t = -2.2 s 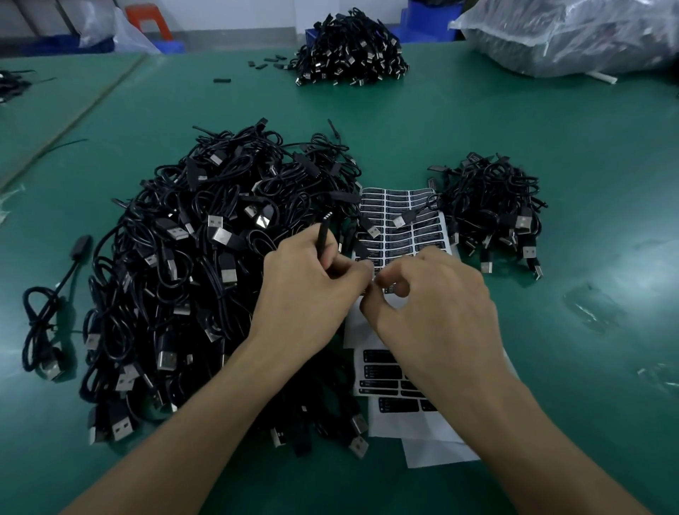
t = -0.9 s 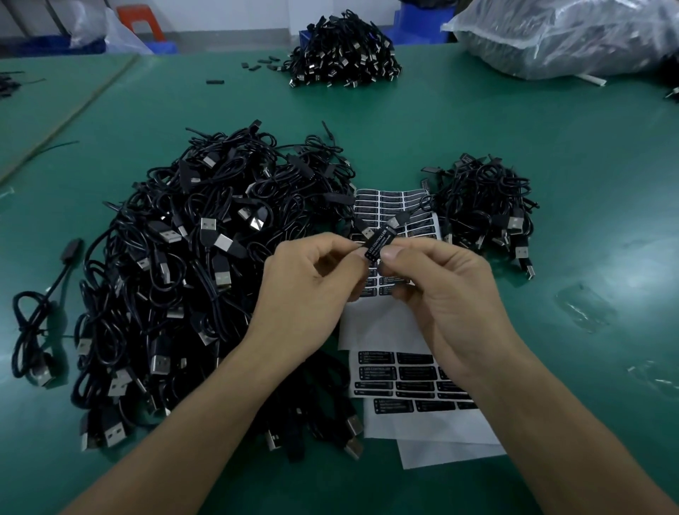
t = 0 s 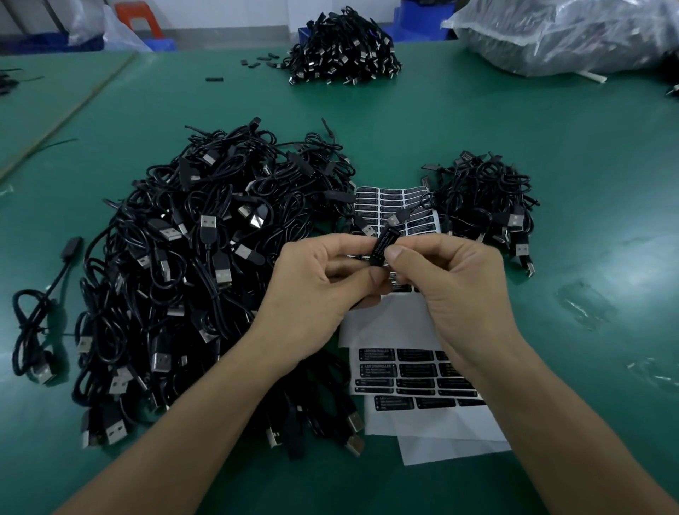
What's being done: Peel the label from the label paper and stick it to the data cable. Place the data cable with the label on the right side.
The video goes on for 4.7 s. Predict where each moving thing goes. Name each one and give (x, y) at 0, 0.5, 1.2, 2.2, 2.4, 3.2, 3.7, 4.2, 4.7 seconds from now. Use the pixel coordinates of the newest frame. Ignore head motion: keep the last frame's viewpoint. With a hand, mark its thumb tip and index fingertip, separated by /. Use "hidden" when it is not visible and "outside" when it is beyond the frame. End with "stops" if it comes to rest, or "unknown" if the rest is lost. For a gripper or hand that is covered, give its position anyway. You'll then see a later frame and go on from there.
black USB data cable: (377, 261) (377, 263) (371, 288) (375, 291) (375, 292) (373, 294) (372, 293) (372, 294) (351, 249)
small black label: (386, 243) (386, 245) (384, 246) (383, 248) (383, 249) (382, 250) (380, 250) (385, 259) (323, 174)
left hand: (384, 273)/(381, 244) (384, 275)/(382, 248) (387, 275)/(385, 255) (378, 269)/(382, 261) (380, 270)/(383, 260) (381, 273)/(382, 263) (378, 272)/(381, 264) (383, 271)/(383, 273) (332, 179)/(335, 196)
right hand: (386, 250)/(388, 250) (385, 250)/(388, 250) (383, 253)/(387, 251) (381, 257)/(383, 258) (382, 257)/(383, 258) (382, 259)/(382, 260) (383, 264)/(431, 249) (386, 236)/(383, 251) (312, 318)/(328, 298)

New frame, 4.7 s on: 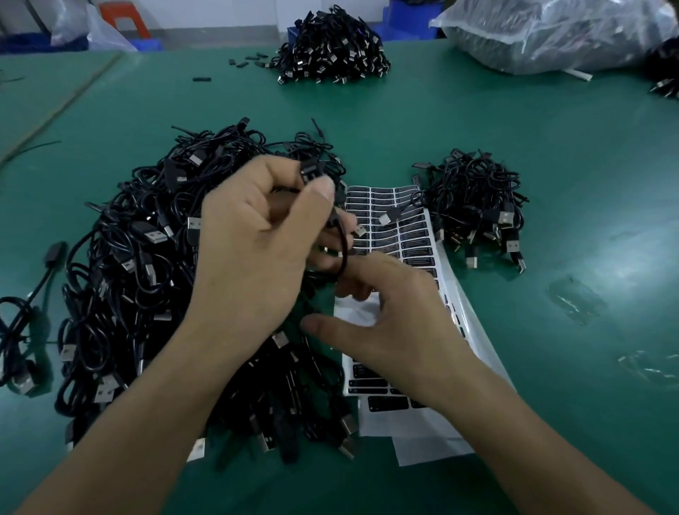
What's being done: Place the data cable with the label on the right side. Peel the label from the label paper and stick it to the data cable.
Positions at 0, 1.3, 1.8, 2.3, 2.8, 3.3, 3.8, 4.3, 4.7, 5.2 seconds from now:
black USB data cable: (342, 250) (474, 163) hidden hidden hidden hidden hidden hidden hidden hidden
black USB data cable: hidden hidden (318, 196) (308, 188) (296, 185) (315, 209) (337, 239) (312, 273) (371, 263) (367, 247)
white sheet of black labels: (398, 250) (398, 250) (398, 250) (398, 250) (398, 250) (398, 250) (398, 250) (398, 250) (398, 250) (396, 266)
left hand: (321, 179)/(325, 196) (266, 195)/(282, 207) (274, 200)/(288, 210) (294, 211)/(302, 219) (312, 242)/(325, 253) (306, 169)/(317, 204) (307, 216)/(314, 209) (302, 232)/(267, 161) (390, 260)/(382, 245) (364, 255)/(363, 272)
right hand: (305, 320)/(320, 299) (468, 158)/(473, 145) (321, 198)/(332, 193) (305, 204)/(321, 151) (306, 179)/(314, 183) (342, 233)/(354, 227) (417, 209)/(413, 190) (405, 244)/(396, 214) (380, 263)/(383, 241) (433, 243)/(455, 281)

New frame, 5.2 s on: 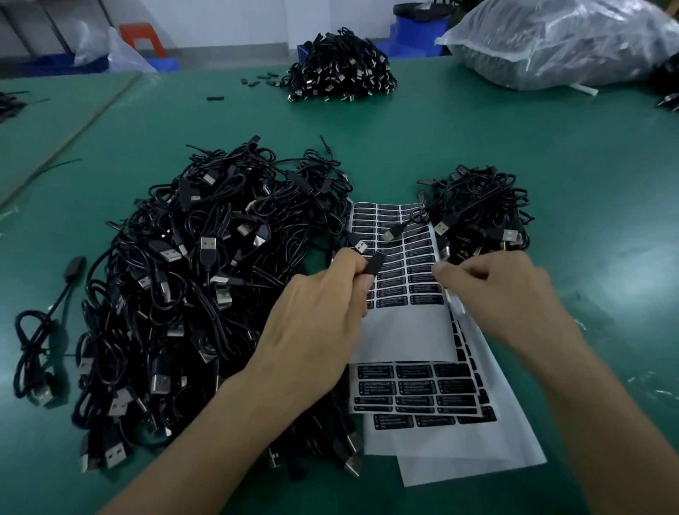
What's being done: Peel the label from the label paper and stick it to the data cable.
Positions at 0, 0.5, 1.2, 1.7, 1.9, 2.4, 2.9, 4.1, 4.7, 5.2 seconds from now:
black USB data cable: (372, 265) (370, 266) (361, 272) (354, 268) (300, 250) (306, 253) (307, 254) (356, 266) (371, 268) (372, 273)
small black label: (426, 299) (426, 299) (426, 299) (389, 289) (360, 272) (368, 283) (370, 283) (378, 255) stops
white sheet of black labels: (401, 282) (394, 276) (389, 278) (390, 284) (388, 287) (389, 299) stops
left hand: (369, 273)/(369, 289) (409, 298)/(379, 302) (397, 305)/(359, 308) (386, 285)/(374, 299) (341, 266)/(314, 284) (357, 273)/(314, 285) (360, 270)/(315, 283) (373, 273)/(364, 253) (379, 285)/(371, 243) (378, 285)/(374, 248)
right hand: (438, 260)/(460, 297) (407, 282)/(416, 296) (400, 298)/(406, 320) (398, 307)/(409, 323) (420, 307)/(440, 321) (358, 301)/(369, 293) (355, 290)/(368, 284) (379, 266)/(376, 265) stops

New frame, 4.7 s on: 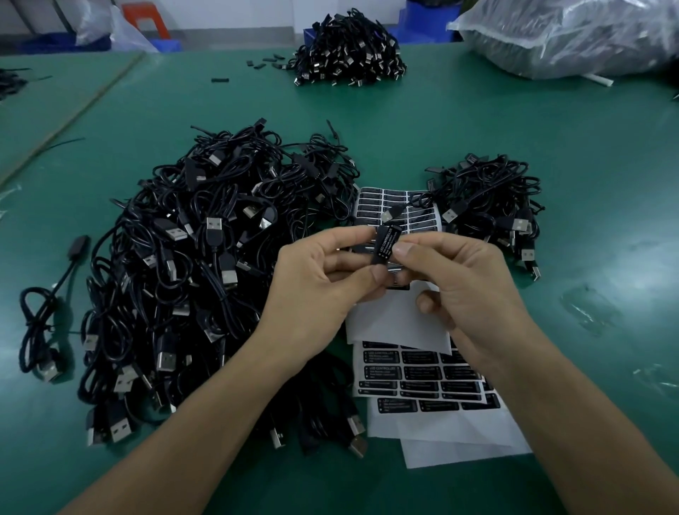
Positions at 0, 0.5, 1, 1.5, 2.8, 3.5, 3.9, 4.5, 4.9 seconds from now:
left hand: (387, 270)/(380, 227) (386, 270)/(383, 233) (386, 269)/(382, 231) (386, 271)/(382, 233) (380, 273)/(385, 238) stops

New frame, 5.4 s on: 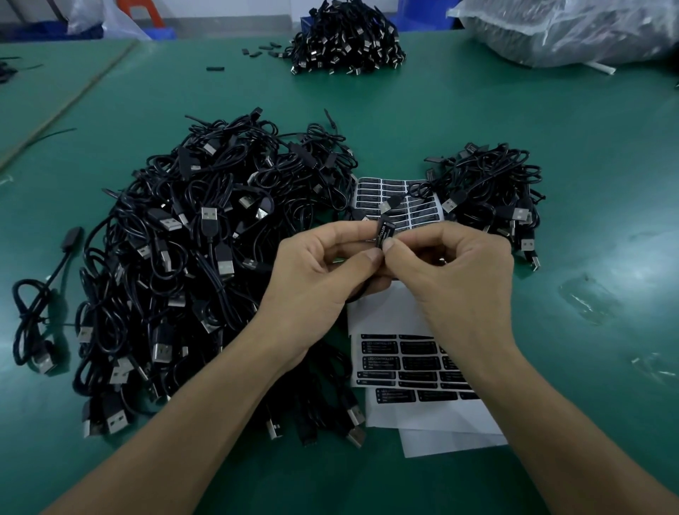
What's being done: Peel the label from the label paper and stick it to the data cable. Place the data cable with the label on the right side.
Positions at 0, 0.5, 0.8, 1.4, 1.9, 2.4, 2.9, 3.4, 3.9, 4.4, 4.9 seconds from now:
black USB data cable: (373, 265) (365, 289) (384, 258) (343, 250) (454, 178) (506, 153) stops
small black label: (385, 234) (390, 230) (371, 211) (321, 162) (358, 151) hidden hidden hidden hidden hidden hidden
black USB data cable: hidden hidden hidden hidden hidden hidden hidden (306, 247) (323, 203) (359, 251) (372, 243)
left hand: (379, 253)/(390, 232) (381, 256)/(392, 242) (390, 263)/(390, 257) (336, 168)/(339, 187) (206, 135)/(258, 151) (307, 193)/(317, 214) (333, 253)/(312, 226) (310, 239)/(298, 220) (328, 208)/(327, 187) (334, 253)/(359, 265) (387, 247)/(373, 237)
right hand: (384, 241)/(385, 242) (373, 238)/(393, 218) (386, 226)/(385, 244) (315, 306)/(316, 264) (438, 196)/(436, 223) (510, 125)/(525, 157) (390, 241)/(382, 255) (380, 260)/(379, 265) (391, 231)/(392, 262) (422, 216)/(434, 183) (403, 238)/(394, 233)

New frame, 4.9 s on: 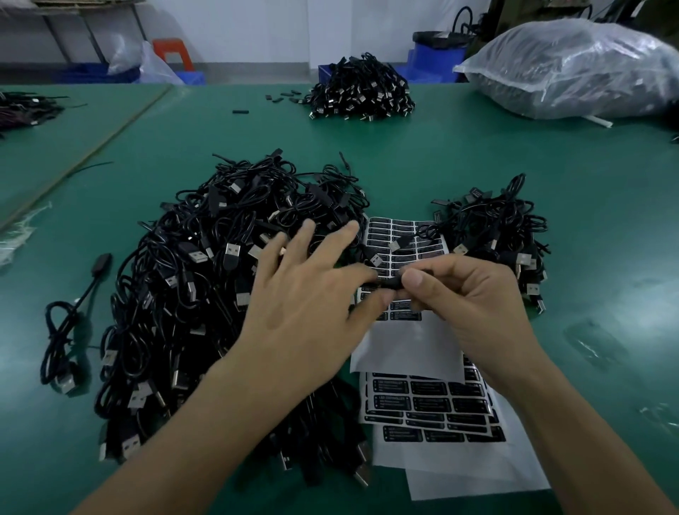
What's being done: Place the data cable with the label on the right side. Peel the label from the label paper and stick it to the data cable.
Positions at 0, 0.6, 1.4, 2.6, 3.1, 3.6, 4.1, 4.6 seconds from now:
black USB data cable: (382, 282) (399, 287) (381, 300) (357, 282) (354, 282) (354, 283) (354, 283) (382, 262)
small black label: (404, 315) (404, 315) (404, 315) (390, 299) (387, 295) (389, 293) (387, 295) (412, 265)
white sheet of black labels: (404, 304) (413, 300) (417, 293) (413, 294) (405, 277) stops
left hand: (397, 287)/(382, 275) (392, 294)/(394, 307) (398, 319)/(408, 302) (375, 285)/(383, 273) (380, 283)/(379, 270) (384, 281)/(381, 271) (378, 280)/(378, 271) (375, 271)/(374, 243)
right hand: (412, 280)/(403, 274) (452, 269)/(454, 279) (418, 311)/(419, 272) (426, 309)/(432, 267) (381, 301)/(392, 302) (382, 297)/(395, 301) (388, 291)/(394, 297) (414, 267)/(410, 277)

